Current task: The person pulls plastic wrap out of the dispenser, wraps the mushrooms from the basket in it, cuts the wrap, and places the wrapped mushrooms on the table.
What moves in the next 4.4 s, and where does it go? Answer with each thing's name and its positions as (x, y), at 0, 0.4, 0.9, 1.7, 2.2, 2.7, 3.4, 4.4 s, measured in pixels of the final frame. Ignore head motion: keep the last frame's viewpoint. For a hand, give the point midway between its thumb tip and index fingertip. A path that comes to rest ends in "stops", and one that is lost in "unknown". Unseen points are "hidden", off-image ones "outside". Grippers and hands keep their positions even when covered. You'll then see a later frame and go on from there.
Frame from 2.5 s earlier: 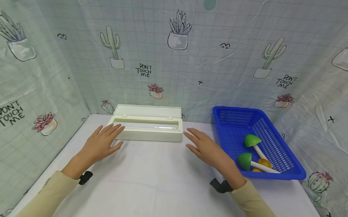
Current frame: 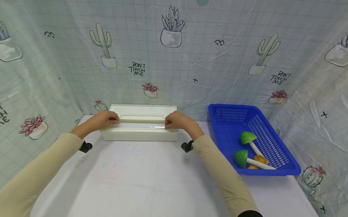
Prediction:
clear plastic wrap sheet: (141, 126) (141, 125) (141, 123) (141, 123) (141, 122) (140, 121) (141, 120) (138, 119)
left hand: (116, 123) (116, 121) (116, 120) (116, 119) (114, 116) (111, 113) (108, 113) (103, 113)
right hand: (165, 129) (165, 126) (164, 121) (165, 119) (166, 116) (166, 113) (166, 111) (166, 109)

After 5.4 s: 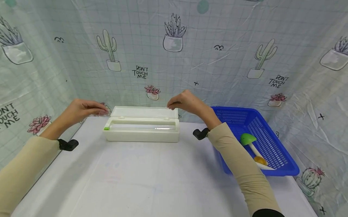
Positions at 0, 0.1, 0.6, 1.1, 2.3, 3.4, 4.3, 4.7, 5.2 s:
clear plastic wrap sheet: (140, 119) (140, 119) (138, 118) (137, 116) (136, 113) (134, 137) (139, 159) stops
left hand: (102, 111) (102, 111) (99, 109) (95, 107) (87, 99) (83, 143) (107, 176) stops
right hand: (167, 108) (168, 107) (166, 106) (164, 104) (164, 98) (165, 148) (169, 191) (168, 191) (174, 194)

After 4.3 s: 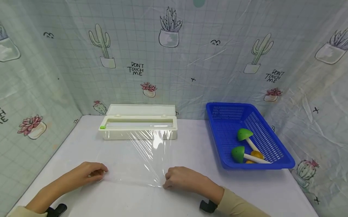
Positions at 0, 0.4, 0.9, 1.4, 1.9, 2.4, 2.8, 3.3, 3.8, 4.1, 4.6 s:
yellow toy mushroom: (256, 157) (256, 157) (256, 157) (256, 157) (256, 157) (256, 157) (256, 157) (256, 157) (256, 155) (247, 145) (247, 136)
green-capped toy mushroom: (245, 156) (245, 156) (245, 156) (245, 156) (245, 156) (245, 156) (245, 156) (245, 156) (245, 156) (245, 150) (244, 144)
right hand: (168, 189) (167, 188) (173, 191) (210, 158) (233, 132) (242, 130) (246, 136) (255, 148) (256, 152) (245, 141) (238, 132)

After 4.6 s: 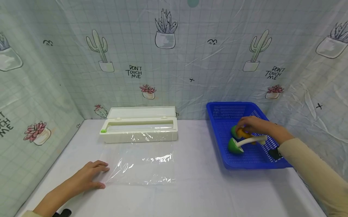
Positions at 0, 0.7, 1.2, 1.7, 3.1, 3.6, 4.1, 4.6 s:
yellow toy mushroom: (246, 135) (240, 123) (237, 123) (234, 125) (201, 132) (188, 136) (181, 139) (173, 142)
green-capped toy mushroom: (242, 143) (255, 155) stops
right hand: (239, 131) (237, 121) (232, 121) (229, 122) (194, 129) (181, 134) (174, 137) (167, 141)

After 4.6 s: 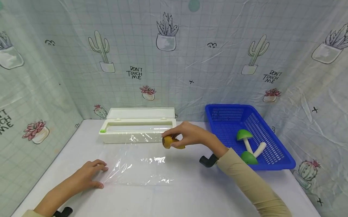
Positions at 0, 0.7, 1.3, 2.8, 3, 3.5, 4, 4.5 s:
clear plastic wrap sheet: (138, 162) (138, 162) (138, 162) (137, 162) (137, 162) (137, 161) (137, 156) (140, 148)
yellow toy mushroom: (172, 143) (158, 151) (148, 159) (144, 162) (144, 161) (144, 160) (144, 160) (146, 151)
left hand: (104, 180) (105, 180) (105, 180) (105, 168) (105, 173) (103, 176) (103, 167) (107, 143)
right hand: (166, 142) (151, 150) (140, 158) (137, 160) (139, 160) (172, 180) (168, 159) (173, 142)

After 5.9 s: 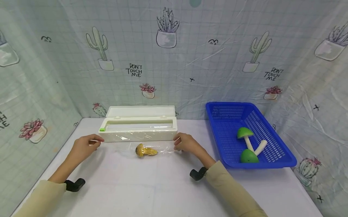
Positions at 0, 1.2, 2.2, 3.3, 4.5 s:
clear plastic wrap sheet: (140, 148) (128, 145) stops
small green cutter slider: (102, 130) (102, 130) (102, 130) (99, 129) (174, 129)
left hand: (100, 143) (105, 128) stops
right hand: (173, 145) (129, 131) (108, 126) (101, 131) (174, 131)

